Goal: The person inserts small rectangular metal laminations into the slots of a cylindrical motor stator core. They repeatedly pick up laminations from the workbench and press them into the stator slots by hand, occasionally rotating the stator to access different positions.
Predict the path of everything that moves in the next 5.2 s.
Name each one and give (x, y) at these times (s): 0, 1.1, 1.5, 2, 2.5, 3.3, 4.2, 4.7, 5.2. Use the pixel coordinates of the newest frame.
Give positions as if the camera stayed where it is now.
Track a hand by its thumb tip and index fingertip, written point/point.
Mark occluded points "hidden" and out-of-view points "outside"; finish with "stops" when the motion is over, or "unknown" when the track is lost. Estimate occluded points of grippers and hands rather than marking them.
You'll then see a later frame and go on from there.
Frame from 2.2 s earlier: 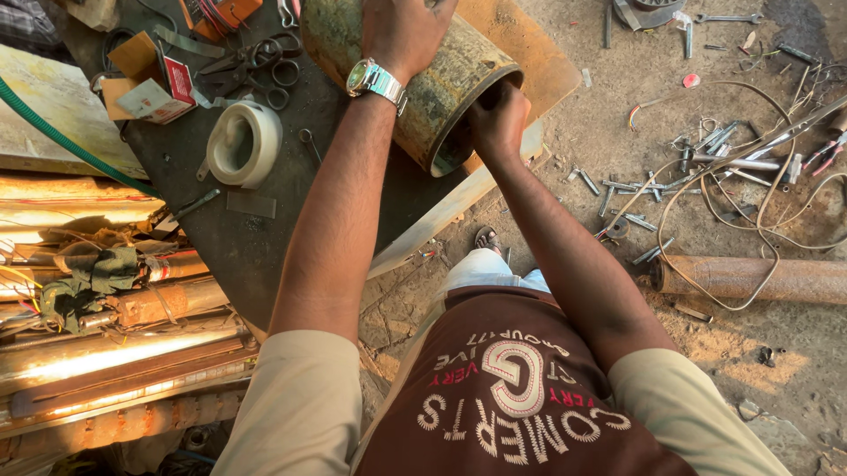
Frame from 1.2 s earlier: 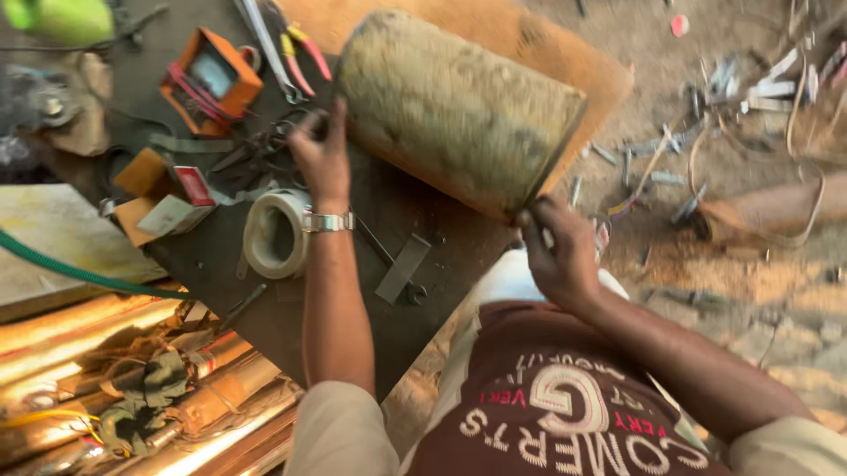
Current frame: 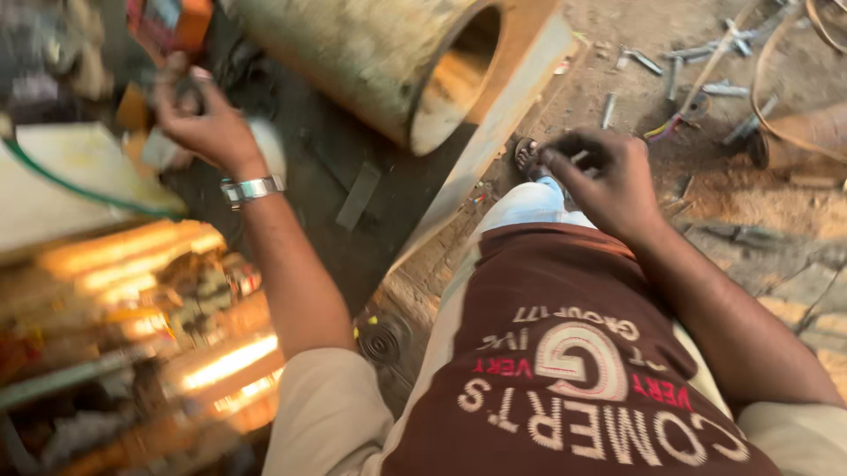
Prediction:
thin translucent rectangular strip: hidden (273, 203) (284, 206) (333, 233) (324, 228) (353, 198) (360, 165) stops
thin translucent rectangular strip: (359, 194) (365, 169) (371, 173) (320, 202) (396, 197) (527, 189) (488, 199) (452, 177) (478, 184)
left hand: (198, 72)/(172, 59) (311, 199)/(301, 201) (318, 200)/(308, 202) (293, 235)/(288, 239) (313, 236)/(302, 233) (345, 222)/(334, 217) (492, 195)/(486, 182) (454, 182)/(453, 162) (467, 207)/(467, 170)
right hand: (552, 153)/(552, 155) (389, 149)/(383, 135) (399, 148)/(392, 136) (342, 169)/(330, 159) (442, 217)/(435, 205) (572, 169)/(564, 159) (537, 193)/(534, 138) (484, 205)/(471, 151) (498, 202)/(491, 163)

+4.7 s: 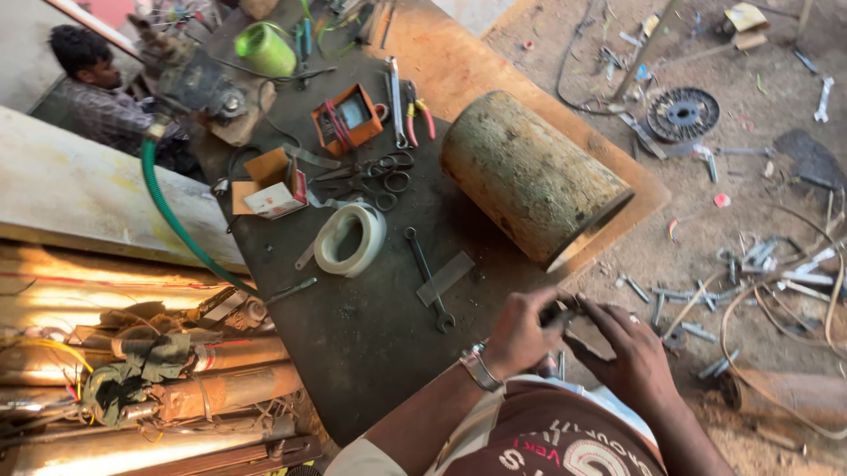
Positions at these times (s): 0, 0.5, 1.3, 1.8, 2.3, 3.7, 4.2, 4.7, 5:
rusty cylindrical motor stator: (535, 178) (535, 178) (535, 178) (535, 178) (530, 190) (525, 189) (526, 194) (520, 196) (520, 197)
thin translucent rectangular strip: (565, 312) (586, 326) (605, 341) (573, 273) hidden hidden hidden hidden hidden
left hand: (572, 316)/(574, 299) (584, 340)/(587, 309) (606, 344)/(607, 330) (546, 234)/(543, 229) (533, 141)/(527, 131) (524, 141)/(525, 136) (522, 141)/(516, 136) (512, 143)/(491, 155) (514, 147)/(493, 154)
right hand: (576, 349)/(583, 297) (593, 349)/(592, 313) (611, 363)/(604, 332) (578, 279)/(583, 266) (554, 243)/(556, 225) (544, 255)/(561, 237) (552, 249)/(561, 237) (542, 246)/(552, 234) (552, 249)/(560, 236)

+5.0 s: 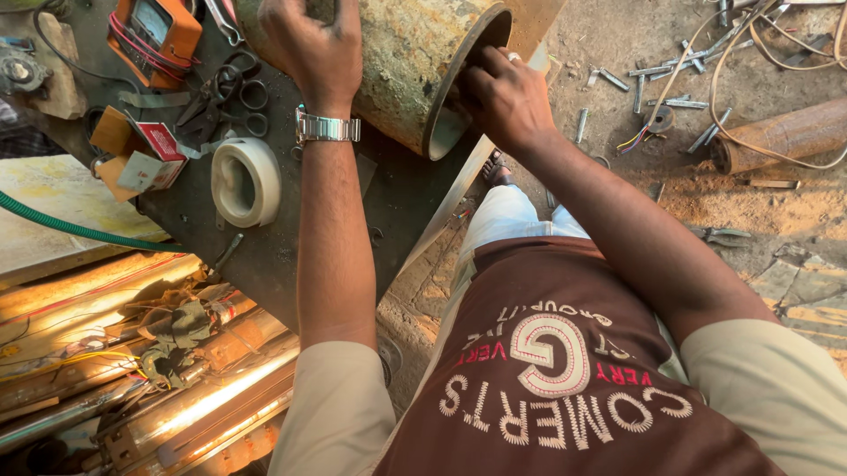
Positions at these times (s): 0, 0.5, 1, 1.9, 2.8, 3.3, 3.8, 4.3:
rusty cylindrical motor stator: (381, 53) (389, 56) (390, 53) (388, 55) (385, 61) (361, 29) stops
thin translucent rectangular strip: (365, 175) (365, 175) (365, 175) (365, 175) (365, 175) (378, 191) (473, 204) (494, 201)
right hand: (459, 95)/(463, 74) (458, 84)/(463, 66) (460, 75)/(463, 69) (449, 59)/(452, 50) (466, 74)/(472, 68) (519, 153)/(513, 146) (490, 203)/(478, 189) (499, 227)/(484, 179)

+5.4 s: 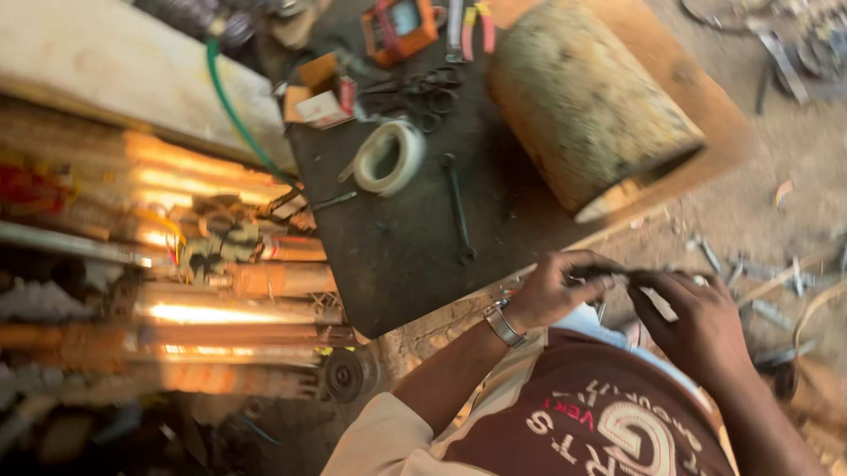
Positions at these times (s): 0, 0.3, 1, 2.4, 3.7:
rusty cylindrical motor stator: (592, 108) (592, 108) (592, 108) (585, 115) (597, 78)
thin translucent rectangular strip: (617, 279) (610, 270) (635, 283) hidden hidden
left hand: (610, 284)/(618, 270) (614, 281)/(620, 261) (624, 284)/(625, 272) (628, 76)/(622, 78) (682, 44)/(674, 45)
right hand: (634, 298)/(633, 282) (644, 284)/(644, 258) (641, 299)/(642, 273) (615, 186)/(626, 177) (670, 137)/(689, 136)

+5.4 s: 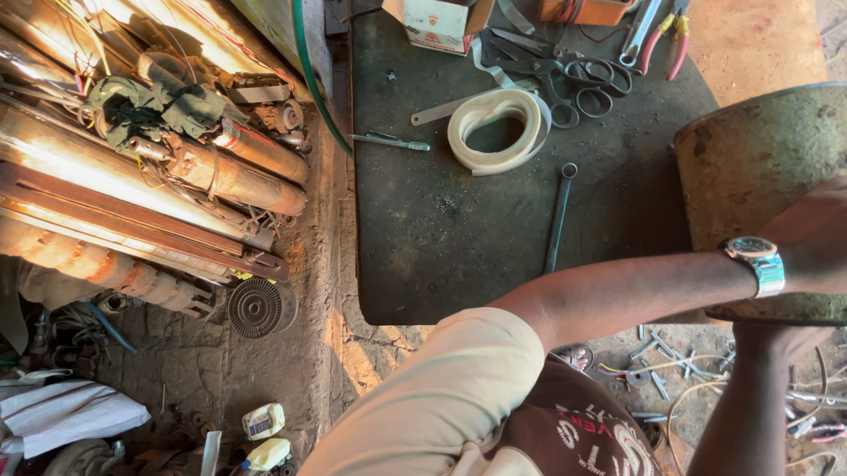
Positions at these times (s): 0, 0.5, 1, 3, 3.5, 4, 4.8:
rusty cylindrical motor stator: (778, 201) (773, 203) (776, 199) (655, 235) (683, 241) (696, 227) (730, 236)
right hand: (759, 275)/(789, 276) (769, 273)/(788, 277) (769, 287)/(783, 291) (709, 262)/(710, 264) (729, 296)/(733, 291) (756, 362)/(744, 346) (739, 347)/(719, 335)

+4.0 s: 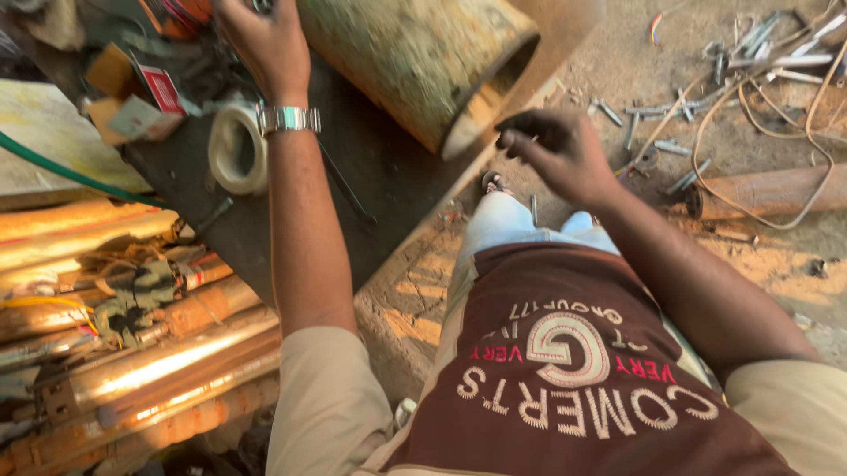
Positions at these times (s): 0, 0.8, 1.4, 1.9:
rusty cylindrical motor stator: (417, 59) (382, 73) (301, 137) (324, 84)
left hand: outside (262, 18)/(275, 27) (196, 137)/(201, 171) (377, 133)/(382, 168)
right hand: (510, 137)/(502, 129) (468, 147)/(467, 145) (426, 155)/(423, 163) (485, 85)/(477, 43)

